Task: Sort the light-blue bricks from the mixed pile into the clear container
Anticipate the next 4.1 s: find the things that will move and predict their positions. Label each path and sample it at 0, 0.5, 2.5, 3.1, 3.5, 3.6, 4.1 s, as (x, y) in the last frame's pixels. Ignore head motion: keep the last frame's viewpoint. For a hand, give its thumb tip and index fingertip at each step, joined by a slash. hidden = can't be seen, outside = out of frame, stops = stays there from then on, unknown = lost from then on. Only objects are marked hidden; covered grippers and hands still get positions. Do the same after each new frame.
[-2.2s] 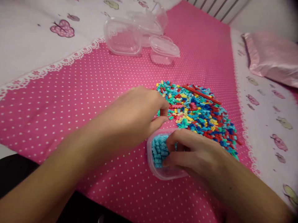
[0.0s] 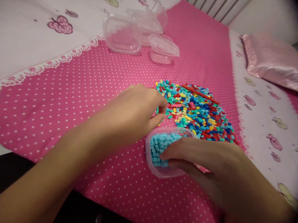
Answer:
left hand: (161, 115)/(159, 120) (161, 116)/(156, 122) (168, 115)/(160, 120) (163, 115)/(156, 122) stops
right hand: (179, 153)/(163, 168) (177, 154)/(167, 168) (238, 137)/(242, 136) (171, 158)/(162, 170) (171, 160)/(162, 166) (171, 159)/(162, 165) (169, 161)/(160, 165)

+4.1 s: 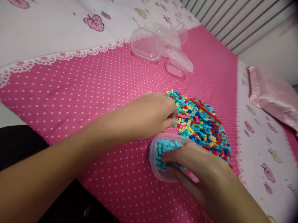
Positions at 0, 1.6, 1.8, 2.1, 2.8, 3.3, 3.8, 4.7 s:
left hand: (171, 120)/(164, 126) (174, 123)/(168, 130) unknown
right hand: (169, 165)/(161, 167) (225, 140)/(225, 134) (221, 138)/(221, 137) (238, 140)/(235, 139) (192, 140)/(203, 135) (196, 132)/(201, 130) (198, 137)/(204, 140) (185, 136)/(181, 147)

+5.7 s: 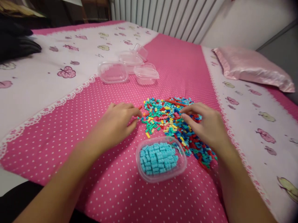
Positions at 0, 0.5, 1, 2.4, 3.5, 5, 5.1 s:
small light-blue brick: hidden hidden hidden hidden (170, 140) (179, 141) (179, 144)
left hand: (140, 120)/(142, 119) (147, 124)/(152, 120) (146, 124)/(152, 120) (163, 128)/(165, 134) (145, 118)/(147, 119) (149, 123)/(151, 114) (149, 122)/(150, 115)
right hand: (182, 115)/(180, 115) (173, 114)/(164, 112) (164, 121)/(164, 121) (174, 145)/(172, 145) (173, 142)/(179, 142) (181, 136)/(179, 141) (182, 140)/(180, 145)

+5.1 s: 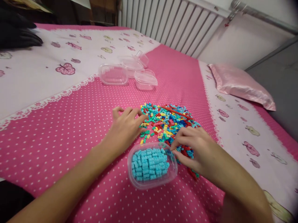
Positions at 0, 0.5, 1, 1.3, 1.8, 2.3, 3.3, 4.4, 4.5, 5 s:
small light-blue brick: (171, 152) (168, 169) hidden hidden hidden hidden hidden hidden hidden hidden
left hand: (144, 127)/(146, 120) (143, 128)/(145, 122) (142, 127)/(145, 122) (142, 126)/(144, 122) (142, 125)/(145, 122) (124, 115)/(133, 116) (141, 114)/(140, 114) (137, 129)/(141, 128) (132, 124)/(136, 124) (136, 133)/(140, 133)
right hand: (175, 148)/(172, 153) (167, 166)/(170, 173) (170, 162)/(173, 176) (171, 164)/(175, 179) (172, 164)/(175, 177) (171, 133)/(167, 132) (161, 134)/(159, 134) (147, 153)/(145, 153) (141, 163)/(140, 168) (134, 168)/(139, 177)

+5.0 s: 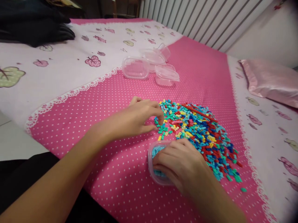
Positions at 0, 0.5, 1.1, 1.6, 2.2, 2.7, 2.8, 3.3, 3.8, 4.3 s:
small light-blue brick: hidden hidden hidden hidden hidden hidden (162, 105) (179, 123) (160, 154) hidden
left hand: (157, 126)/(160, 127) (156, 126)/(159, 127) (164, 114)/(166, 109) (162, 109)/(164, 108) (158, 109)/(162, 107) (160, 108)/(162, 107) (162, 106)/(163, 105) (186, 133)/(180, 126) (165, 110)/(159, 107) (163, 112)/(162, 109)
right hand: (155, 160)/(158, 169) (159, 156)/(160, 170) (182, 139)/(181, 142) (180, 136)/(177, 139) (179, 135)/(177, 138) (179, 137)/(176, 139) (180, 136)/(176, 138) (183, 131)/(182, 126) (166, 150)/(163, 156) (164, 154)/(155, 161)

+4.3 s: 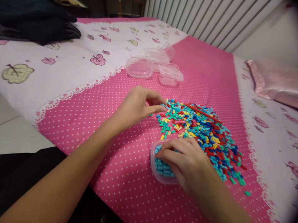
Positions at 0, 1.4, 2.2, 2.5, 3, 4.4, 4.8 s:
left hand: (166, 110)/(166, 107) (161, 137)/(175, 119) (160, 132)/(169, 120) (159, 114)/(163, 112) (166, 107)/(167, 107) (168, 111)/(170, 109) (168, 111)/(168, 111)
right hand: (166, 152)/(157, 159) (169, 161)/(166, 173) (166, 160)/(163, 170) (170, 156)/(165, 170) (180, 145)/(178, 151) (173, 149)/(170, 152) (174, 148)/(171, 151)

